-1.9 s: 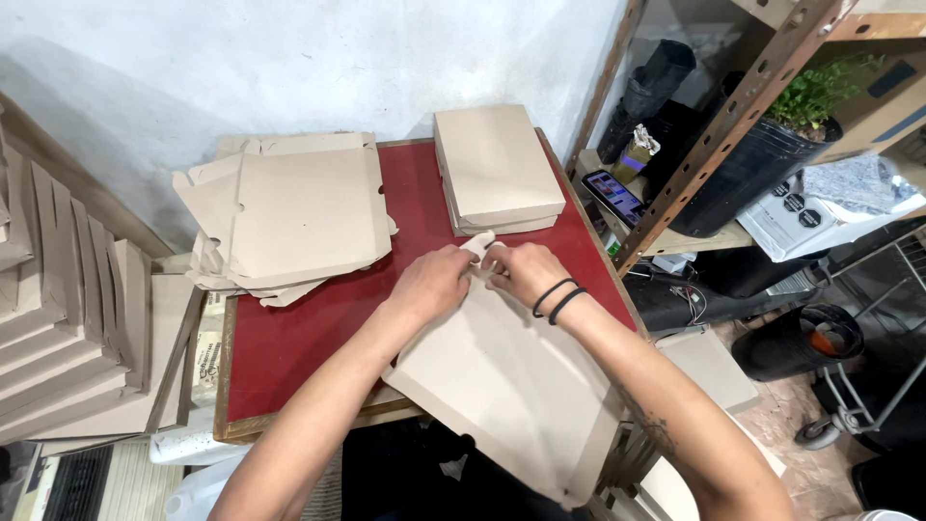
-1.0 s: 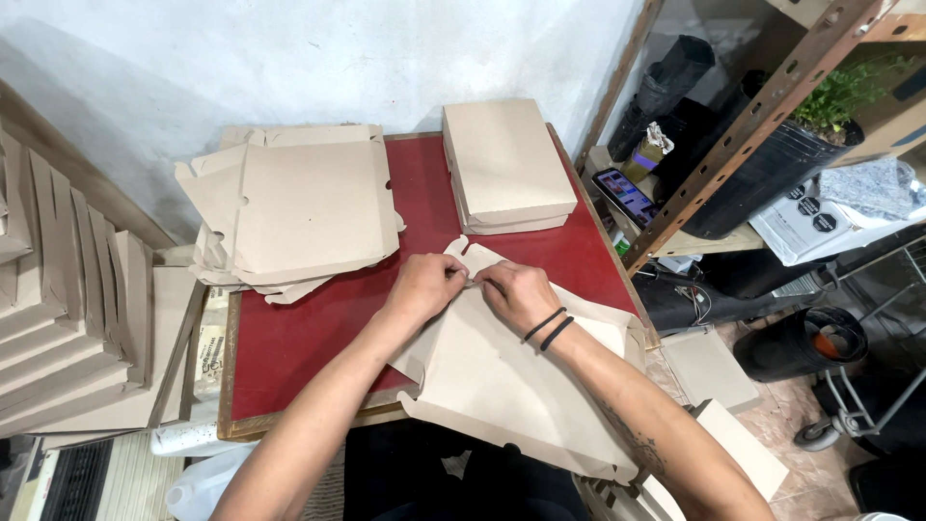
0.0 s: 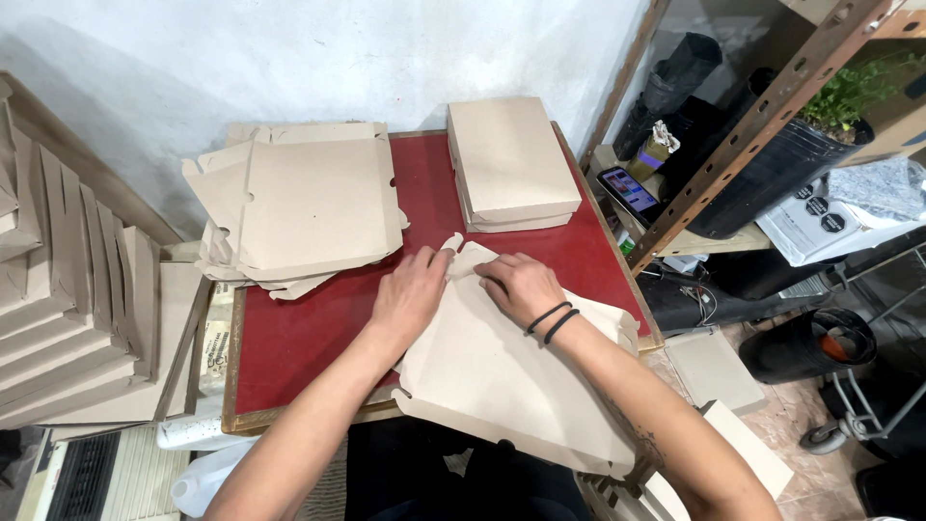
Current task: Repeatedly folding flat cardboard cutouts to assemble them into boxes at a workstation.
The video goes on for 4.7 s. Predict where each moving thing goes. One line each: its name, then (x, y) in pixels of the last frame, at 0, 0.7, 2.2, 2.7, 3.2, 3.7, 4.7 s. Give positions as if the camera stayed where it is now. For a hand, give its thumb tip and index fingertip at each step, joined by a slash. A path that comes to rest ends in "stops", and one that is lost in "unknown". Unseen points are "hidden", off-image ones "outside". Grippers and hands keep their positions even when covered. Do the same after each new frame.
flattened cardboard box cutout: (512, 365) (498, 333) (507, 361) (495, 316) (357, 261) (296, 193) (316, 224)
flattened cardboard box cutout: hidden hidden (498, 384) (476, 319) hidden hidden hidden
stack of flat cardboard cutouts: (307, 208) (307, 208) (307, 208) (307, 208) (307, 208) (307, 208) (313, 237)
left hand: (441, 282)/(447, 261) (435, 293)/(436, 273) (432, 311)/(427, 272) (399, 293)/(345, 230) (283, 288)/(265, 251) (227, 213)/(197, 202) (221, 210)/(215, 186)
right hand: (486, 280)/(482, 272) (579, 292)/(573, 279) (529, 290)/(531, 273) (541, 242)/(540, 248) (442, 255)/(443, 222) (383, 212)/(401, 189) (399, 231)/(401, 205)

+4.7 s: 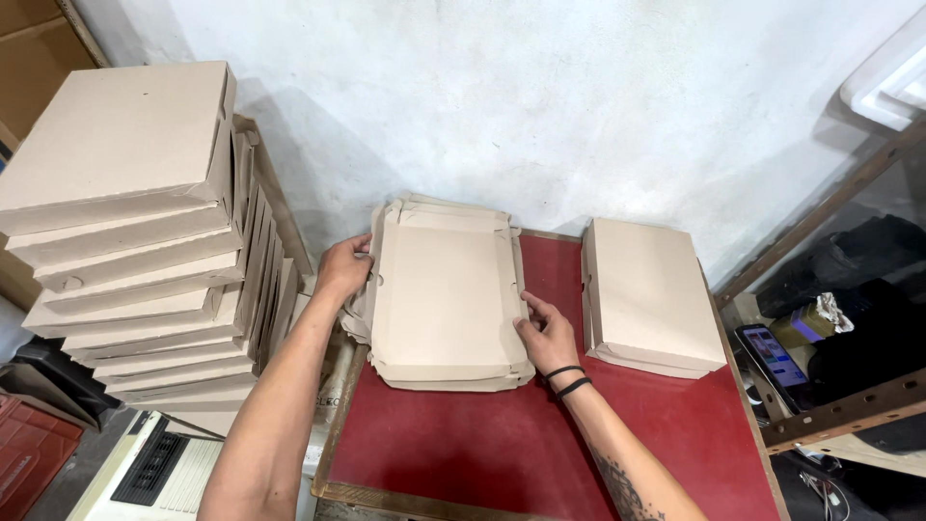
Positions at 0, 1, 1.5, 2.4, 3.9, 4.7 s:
flattened cardboard box cutout: (446, 298) (444, 313) (442, 318) (458, 325) stops
stack of flat cardboard cutouts: (438, 308) (440, 323) (438, 331) (452, 343) stops
cardboard box lid: (653, 291) (653, 291) (653, 291) (654, 287) (619, 355) (633, 351)
left hand: (367, 260)/(367, 237) (392, 289)/(376, 272) (378, 286)/(361, 277) (529, 305)/(522, 269) (622, 436)/(634, 390) (628, 430)/(642, 386)
right hand: (517, 324)/(524, 298) (514, 338)/(516, 304) (501, 341)/(508, 313) (682, 323)/(695, 298) (613, 433)/(623, 392) (620, 428)/(631, 385)

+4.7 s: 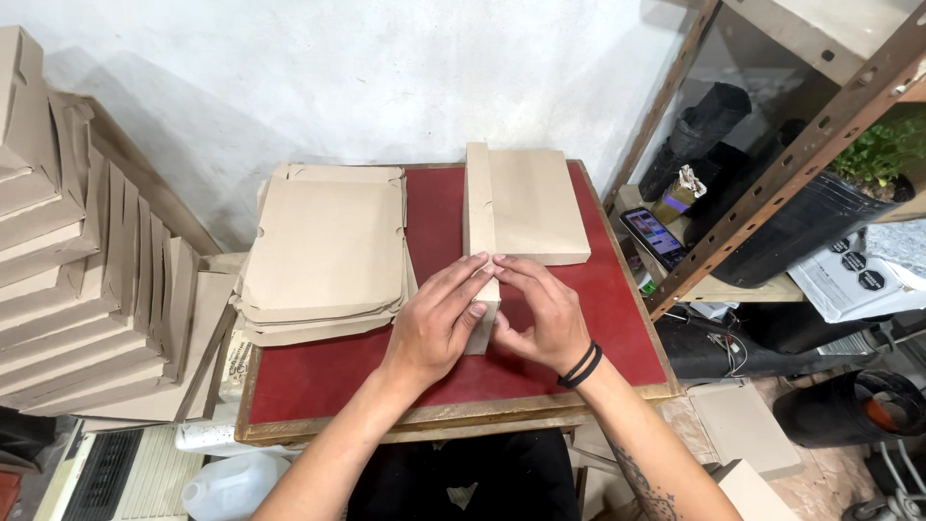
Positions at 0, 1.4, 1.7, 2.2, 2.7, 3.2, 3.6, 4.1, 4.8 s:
cardboard box lid: (488, 239) (492, 236) (488, 239) (509, 243) (531, 253) (561, 221) (509, 231) (490, 279) (536, 364)
cardboard box tray: (476, 243) (460, 243) (467, 245) (463, 246) (420, 246) (391, 243) (330, 242) stops
left hand: (485, 304)/(494, 265) (470, 306)/(466, 267) (486, 309)/(481, 272) (463, 312)/(454, 271) (385, 281)/(374, 239) (330, 276)/(311, 249) (269, 295)/(223, 266) (494, 374)/(487, 357) (501, 334)/(508, 319)
right hand: (491, 310)/(491, 269) (518, 301)/(524, 267) (487, 310)/(504, 265) (521, 297)/(537, 275) (599, 278)/(613, 265) (643, 272)/(652, 265) (590, 285)/(592, 270) (574, 340)/(578, 301) (534, 296)/(522, 278)

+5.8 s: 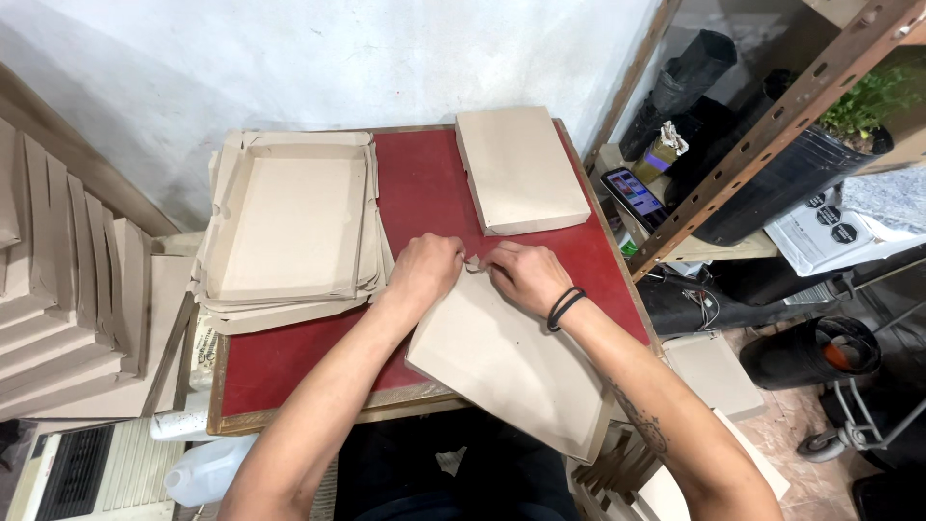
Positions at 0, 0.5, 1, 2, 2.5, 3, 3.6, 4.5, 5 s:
cardboard box lid: (514, 359) (519, 359) (520, 360) (527, 369) (504, 330) (480, 377) (478, 380) (505, 365) (515, 378)
left hand: (458, 254)/(455, 262) (464, 261)/(468, 264) (461, 264)/(463, 263) (479, 294)/(490, 264) (462, 277)/(490, 247) (484, 265)/(494, 260) (477, 261)/(478, 266) (436, 276)/(462, 257) (480, 274)/(493, 260)
right hand: (493, 271)/(489, 266) (493, 273)/(490, 269) (494, 272)/(489, 267) (524, 250)/(519, 238) (589, 294)/(588, 284) (525, 280)/(509, 266) (506, 275)/(498, 272) (539, 278)/(542, 248) (513, 285)/(508, 268)

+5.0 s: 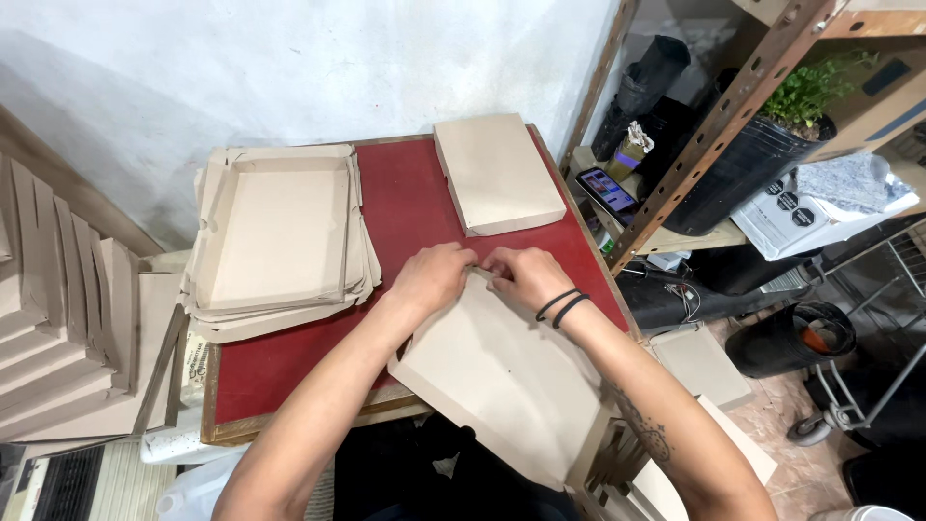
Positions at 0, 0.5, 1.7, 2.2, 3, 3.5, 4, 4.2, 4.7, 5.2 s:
cardboard box lid: (502, 373) (501, 372) (510, 336) (492, 359) (475, 374) (437, 383) (491, 352) (486, 348) (486, 340) (485, 340)
left hand: (463, 274)/(475, 262) (462, 265)/(468, 266) (420, 269)/(442, 240) (479, 284)/(493, 248) (456, 272)/(473, 242) (421, 283)/(444, 256) (449, 306)/(459, 276) (456, 307)/(460, 273) (451, 310)/(450, 298) (437, 365)/(434, 333)
right hand: (496, 284)/(490, 268) (493, 279)/(484, 274) (513, 281)/(512, 252) (521, 279)/(522, 247) (494, 268)/(488, 258) (528, 286)/(540, 274) (514, 270)/(515, 257) (512, 279)/(513, 262) (519, 284)/(526, 261) (537, 311)/(538, 282)

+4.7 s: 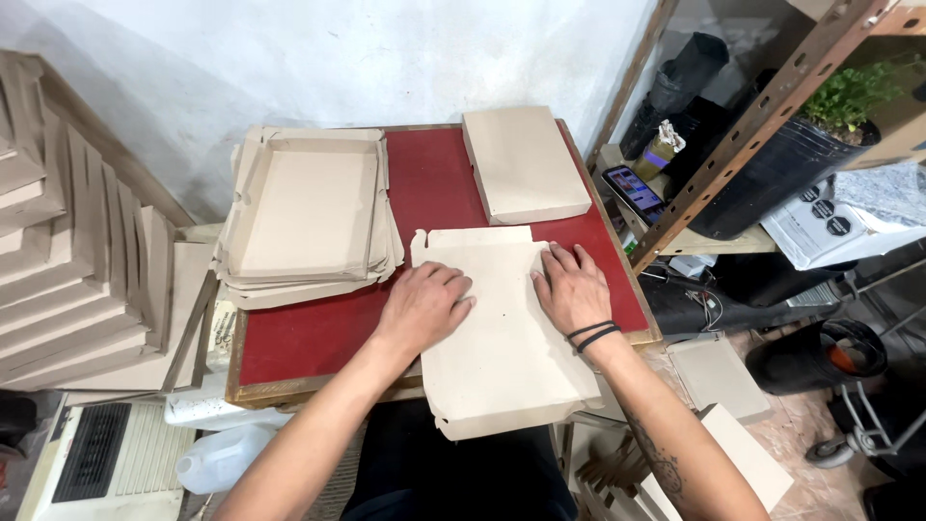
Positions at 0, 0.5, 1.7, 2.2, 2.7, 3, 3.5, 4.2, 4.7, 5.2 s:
cardboard box lid: (501, 330) (500, 329) (491, 388) stops
cardboard box tray: (310, 205) (310, 205) (515, 316) (498, 336) (491, 345) (488, 341) (488, 346) (510, 337) (531, 349) (530, 349)
left hand: (468, 298)/(467, 286) (451, 350)/(450, 319) (546, 396)/(543, 412) (484, 250)/(493, 239) (483, 232)/(489, 229) (482, 230)/(487, 228) (465, 235)/(473, 224) (465, 262)/(489, 243) (491, 247)/(501, 244) (502, 244)/(504, 246)
right hand: (537, 277)/(545, 254) (553, 304)/(557, 276) (519, 224)/(514, 205) (518, 245)/(509, 237) (508, 244)/(499, 239) (507, 244)/(500, 240) (505, 244)/(499, 240) (552, 264)/(552, 245) (529, 265)/(521, 249) (532, 259)/(524, 256)

